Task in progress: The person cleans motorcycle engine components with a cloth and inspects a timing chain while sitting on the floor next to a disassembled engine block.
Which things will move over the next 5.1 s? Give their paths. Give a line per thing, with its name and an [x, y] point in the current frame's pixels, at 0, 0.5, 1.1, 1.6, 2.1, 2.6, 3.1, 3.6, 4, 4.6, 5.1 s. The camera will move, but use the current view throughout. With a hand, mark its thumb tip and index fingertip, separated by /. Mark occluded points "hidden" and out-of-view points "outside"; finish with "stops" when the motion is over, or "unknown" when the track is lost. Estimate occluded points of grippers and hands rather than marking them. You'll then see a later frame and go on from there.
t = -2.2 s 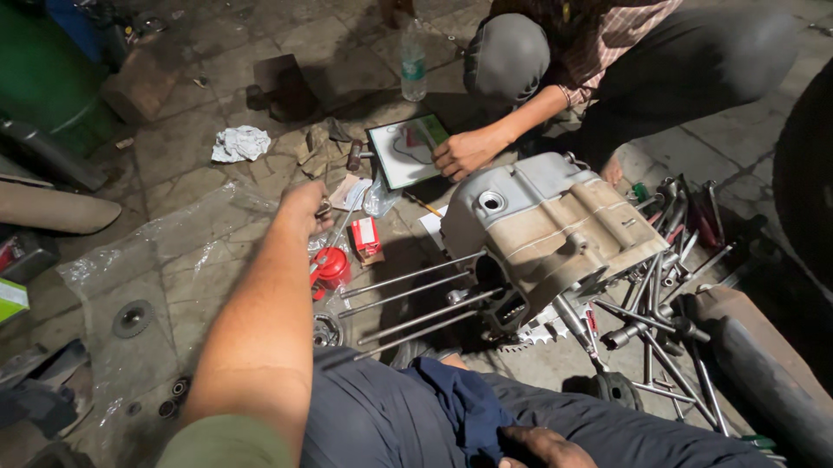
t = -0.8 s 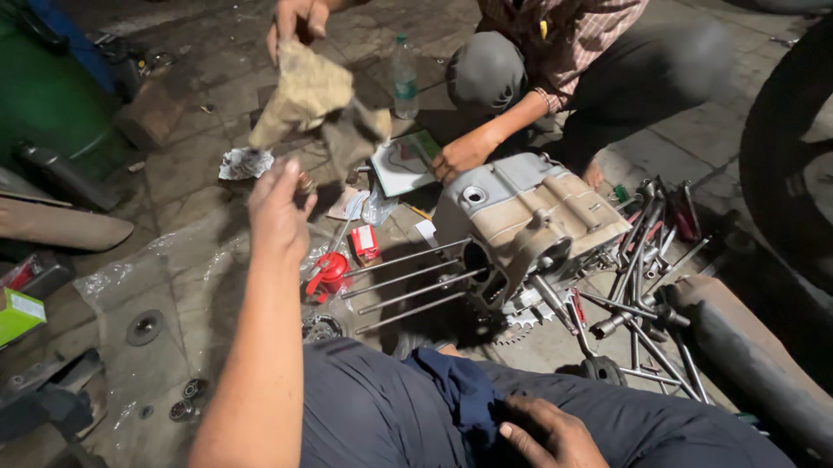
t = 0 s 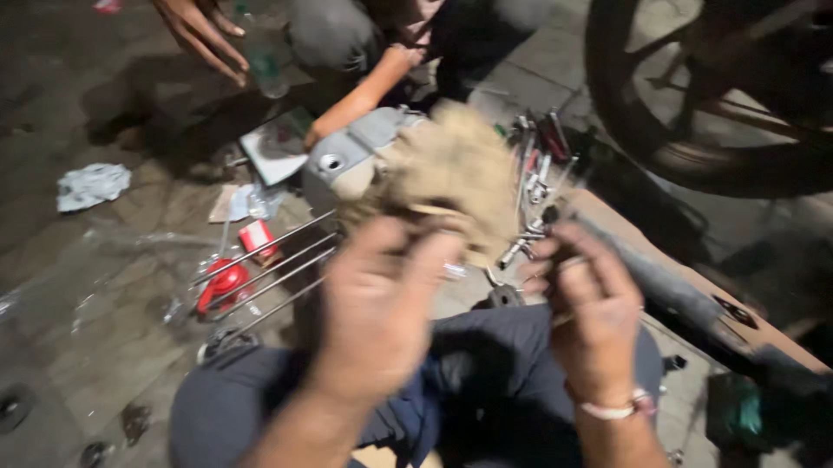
dirty tan rag: [442, 175] [561, 218] [542, 221] [543, 224] [543, 224] [545, 225] [587, 220] [534, 234] [530, 225] [527, 232] [530, 232]
oil dipstick with metal cap: [327, 204] [518, 235] [517, 238] [517, 241] [517, 241] [526, 266] [518, 267] [508, 240] [511, 244] [507, 246] [516, 276]
left hand: [449, 241]/[457, 233] [523, 209]/[524, 210] [523, 226]/[526, 232] [530, 252]/[516, 228] [533, 251]/[522, 244] [522, 274]/[518, 274] [508, 277]/[508, 278] [503, 248]/[504, 243] [499, 248]/[504, 251] [503, 256]/[515, 259] [507, 285]/[508, 288]
right hand: [570, 267]/[556, 232] [630, 197]/[619, 204] [535, 221]/[528, 217] [555, 209]/[549, 218] [550, 217]/[541, 227] [586, 204]/[565, 210] [648, 196]/[628, 193] [543, 249]/[528, 223] [529, 244]/[524, 226] [531, 237]/[521, 225] [576, 210]/[564, 213]

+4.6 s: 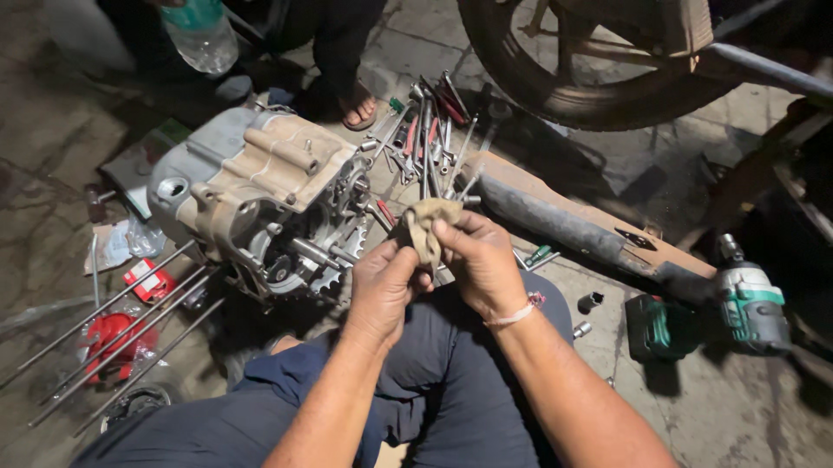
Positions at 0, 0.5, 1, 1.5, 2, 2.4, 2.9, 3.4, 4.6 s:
dirty tan rag: [427, 227] [439, 220] [415, 236] [426, 231] [422, 250] [438, 248] [433, 258] [431, 250] [440, 272]
oil dipstick with metal cap: [419, 237] [433, 267] [427, 267] [421, 266] [423, 250] [401, 235] [425, 242] stops
left hand: [417, 248]/[430, 249] [425, 278]/[427, 280] [421, 262]/[424, 261] [413, 280]/[416, 275] [386, 249]/[412, 256] [384, 246]/[398, 246] [419, 281]/[422, 237] [425, 250]/[406, 210] [422, 232]/[422, 220]
right hand: [440, 225]/[428, 213] [483, 187]/[472, 191] [429, 230]/[420, 231] [438, 224]/[424, 232] [434, 262]/[427, 237] [463, 237]/[450, 227] [441, 250]/[429, 236] [440, 245]/[435, 228] [457, 225]/[446, 224]

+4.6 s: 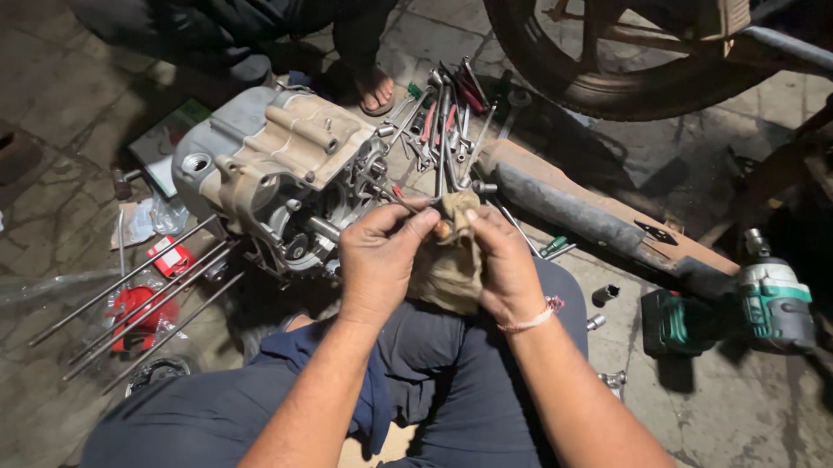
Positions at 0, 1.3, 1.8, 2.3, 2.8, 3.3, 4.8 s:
dirty tan rag: [450, 260] [447, 277] [463, 227] [458, 230] [457, 238] [466, 236] [476, 225]
oil dipstick with metal cap: [436, 226] [424, 230] [402, 220] [413, 224] [416, 233] [422, 241] [423, 217]
left hand: [433, 220]/[433, 207] [414, 217]/[414, 204] [385, 211]/[384, 206] [400, 213]/[394, 208] [427, 234]/[421, 223] [435, 244]/[433, 236] [434, 230]/[427, 207]
right hand: [468, 213]/[457, 212] [460, 236]/[456, 236] [484, 207]/[482, 190] [444, 245]/[445, 210] [438, 258]/[443, 220] [456, 242]/[450, 224] [466, 234]/[460, 207]

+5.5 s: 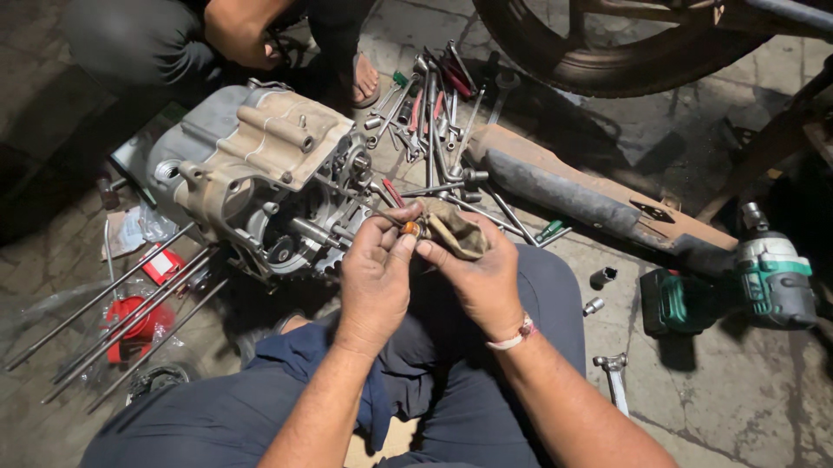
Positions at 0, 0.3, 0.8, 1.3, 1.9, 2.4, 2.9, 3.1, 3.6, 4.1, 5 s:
dirty tan rag: [453, 231] [455, 233] [468, 207] [457, 219] [423, 246] [477, 192] [454, 203] stops
oil dipstick with metal cap: [409, 227] [409, 223] [393, 240] [408, 277] [371, 254] [364, 243] [363, 266] [373, 280] [431, 300] [352, 377] [374, 183]
dark blue cloth: [299, 354] [299, 354] [299, 354] [299, 354] [299, 354] [299, 354] [299, 354] [299, 354] [299, 354] [303, 419] [324, 421]
left hand: [411, 237]/[411, 215] [412, 239]/[412, 216] [383, 245]/[394, 201] [402, 279]/[438, 237] [368, 242]/[369, 212] [362, 232]/[377, 214] [354, 244]/[376, 230] [361, 257]/[384, 244] [318, 388]/[289, 341] [282, 414]/[271, 406] [342, 386]/[317, 365]
right hand: [424, 248]/[439, 217] [424, 246]/[447, 218] [473, 212]/[476, 187] [425, 229]/[431, 216] [404, 285]/[394, 247] [459, 210]/[449, 175] [406, 276]/[408, 242] [374, 309]/[380, 272] [427, 321]/[432, 287] [358, 387]/[358, 365] [378, 204]/[379, 175]

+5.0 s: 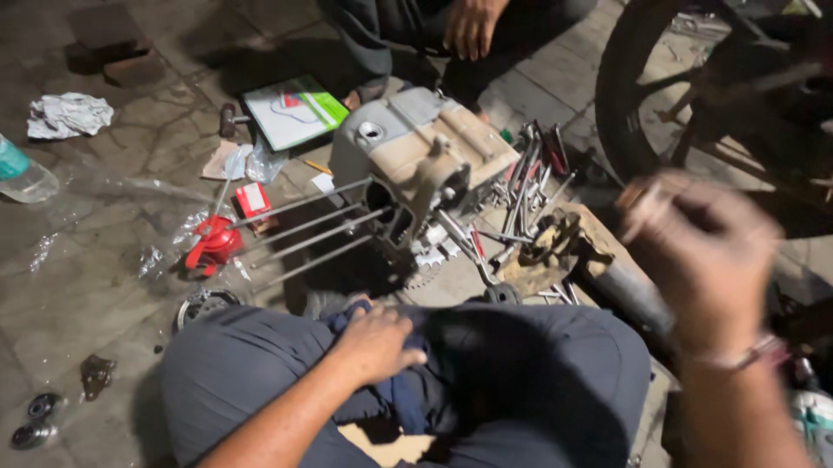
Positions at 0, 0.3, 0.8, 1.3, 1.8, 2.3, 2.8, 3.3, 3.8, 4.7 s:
oil dipstick with metal cap: [634, 199] [432, 47] [374, 121] [371, 129] [379, 126] [377, 130] [374, 134] [368, 133] stops
dark blue cloth: [397, 377] [389, 360] stops
left hand: [424, 355]/[403, 328] [424, 335]/[397, 329] [420, 330]/[400, 319] stops
right hand: [632, 216]/[638, 195] [437, 32]/outside [367, 132]/[364, 108] [375, 123]/[363, 119] [367, 120]/[388, 124] [360, 122]/[395, 125] [365, 129]/[393, 126] [363, 132]/[384, 127] [362, 135]/[390, 121] [371, 137]/[359, 113]

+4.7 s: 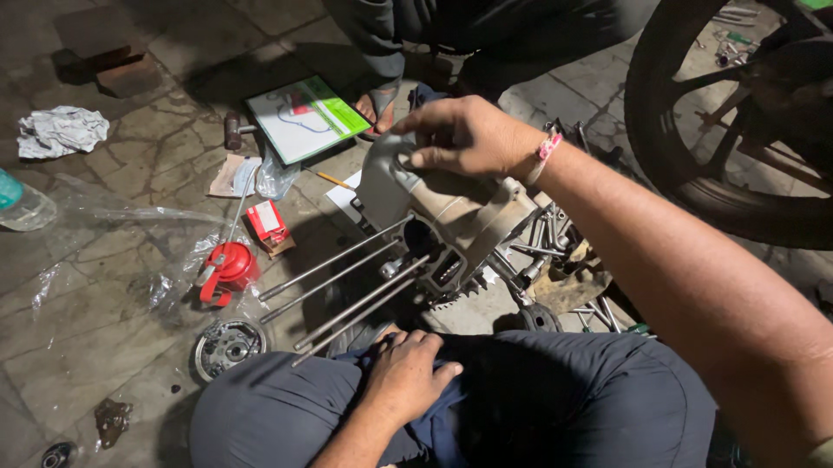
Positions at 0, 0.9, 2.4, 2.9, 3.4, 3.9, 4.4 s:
oil dipstick with metal cap: [407, 159] [407, 158] [425, 108] stops
engine block with long studs: [445, 205] [445, 205] [467, 177] [462, 158] [462, 144] [479, 140] [490, 124]
left hand: [458, 370]/[434, 351] [455, 364]/[432, 336] [404, 229]/[416, 235] [375, 159]/[392, 167] [394, 176]/[412, 180] [393, 164]/[410, 162] [393, 228]/[375, 227]
right hand: [419, 167]/[403, 137] [402, 165]/[424, 145] [508, 190]/[492, 194] [531, 214]/[500, 207] [537, 177]/[498, 176] [548, 194]/[515, 187] [510, 235]/[498, 242]

